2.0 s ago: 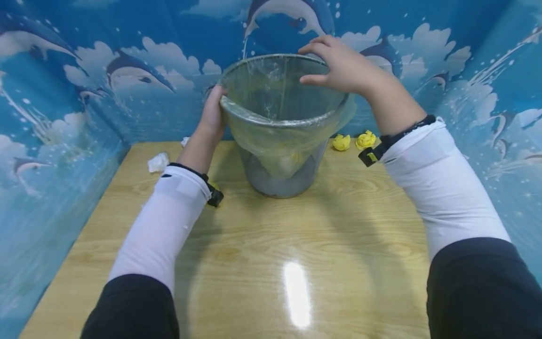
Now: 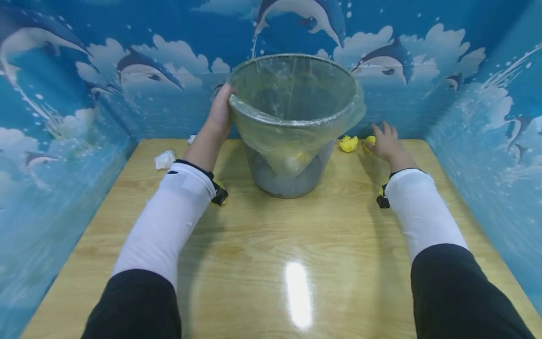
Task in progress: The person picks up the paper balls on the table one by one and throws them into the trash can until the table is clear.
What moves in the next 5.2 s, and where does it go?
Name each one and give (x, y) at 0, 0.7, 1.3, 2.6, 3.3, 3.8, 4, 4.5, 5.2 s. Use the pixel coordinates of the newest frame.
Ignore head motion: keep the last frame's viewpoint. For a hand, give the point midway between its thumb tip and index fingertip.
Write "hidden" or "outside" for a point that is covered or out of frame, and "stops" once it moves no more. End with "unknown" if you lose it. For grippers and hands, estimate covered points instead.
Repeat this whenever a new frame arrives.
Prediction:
yellow paper ball: (370, 143) (371, 150) (374, 151) (378, 151) (383, 143) (391, 130) (395, 123) (402, 100) (385, 58)
right hand: (368, 133) (367, 150) (371, 152) (375, 153) (380, 144) (387, 129) (391, 122) (398, 100) (381, 57)

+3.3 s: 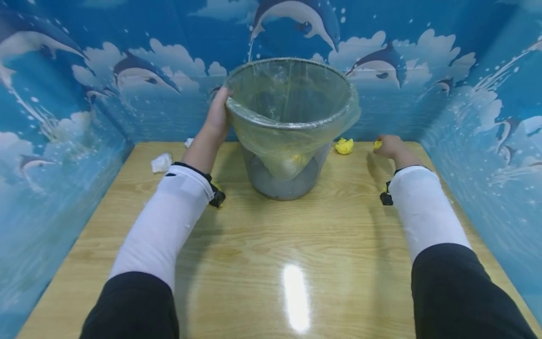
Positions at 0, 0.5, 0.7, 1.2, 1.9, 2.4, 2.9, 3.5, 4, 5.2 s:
yellow paper ball: (378, 145) (386, 131) (389, 125) (396, 103) (379, 62) (358, 48) (337, 56) (324, 62) (315, 66) (293, 170)
right hand: (375, 146) (382, 131) (386, 124) (392, 103) (374, 60) (353, 48) (329, 55) (314, 63) (306, 67) (306, 63)

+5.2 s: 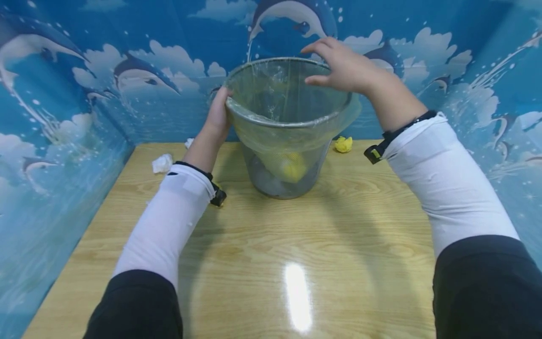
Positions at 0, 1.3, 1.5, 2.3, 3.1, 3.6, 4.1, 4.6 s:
right hand: (304, 63) (372, 53) (373, 62) (356, 106) (336, 136) (331, 144) (335, 148) (339, 153)

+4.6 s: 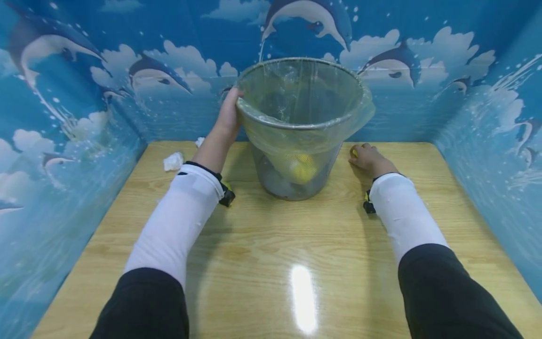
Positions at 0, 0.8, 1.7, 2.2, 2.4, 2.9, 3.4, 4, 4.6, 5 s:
yellow paper ball: (354, 153) (358, 156) (371, 127) (387, 98) (392, 88) (393, 54) (360, 56) (323, 72) hidden hidden
right hand: (350, 155) (355, 158) (367, 129) (379, 98) (385, 86) (383, 50) (346, 54) (311, 74) (302, 74) (333, 53)

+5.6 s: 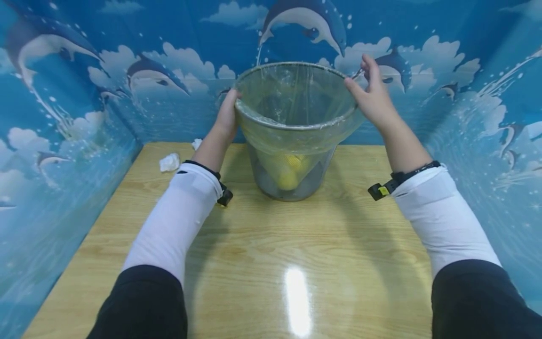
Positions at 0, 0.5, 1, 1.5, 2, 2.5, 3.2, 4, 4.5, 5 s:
left hand: (240, 96) (240, 94) (240, 95) (239, 92) (233, 83) (216, 82) (208, 125) (227, 181) (236, 192) (237, 196)
right hand: (355, 63) (351, 74) (346, 84) stops

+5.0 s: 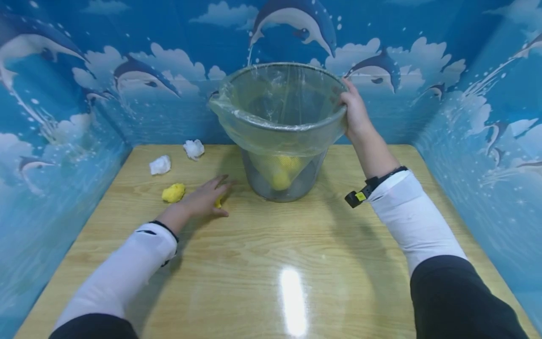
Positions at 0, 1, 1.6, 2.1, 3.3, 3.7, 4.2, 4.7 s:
yellow paper ball: (218, 201) (217, 199) (216, 200) (214, 196) (191, 146) (187, 125) (186, 88) (208, 67)
left hand: (230, 198) (224, 204) (219, 207) (218, 204) (200, 152) (197, 128) (195, 88) (218, 67)

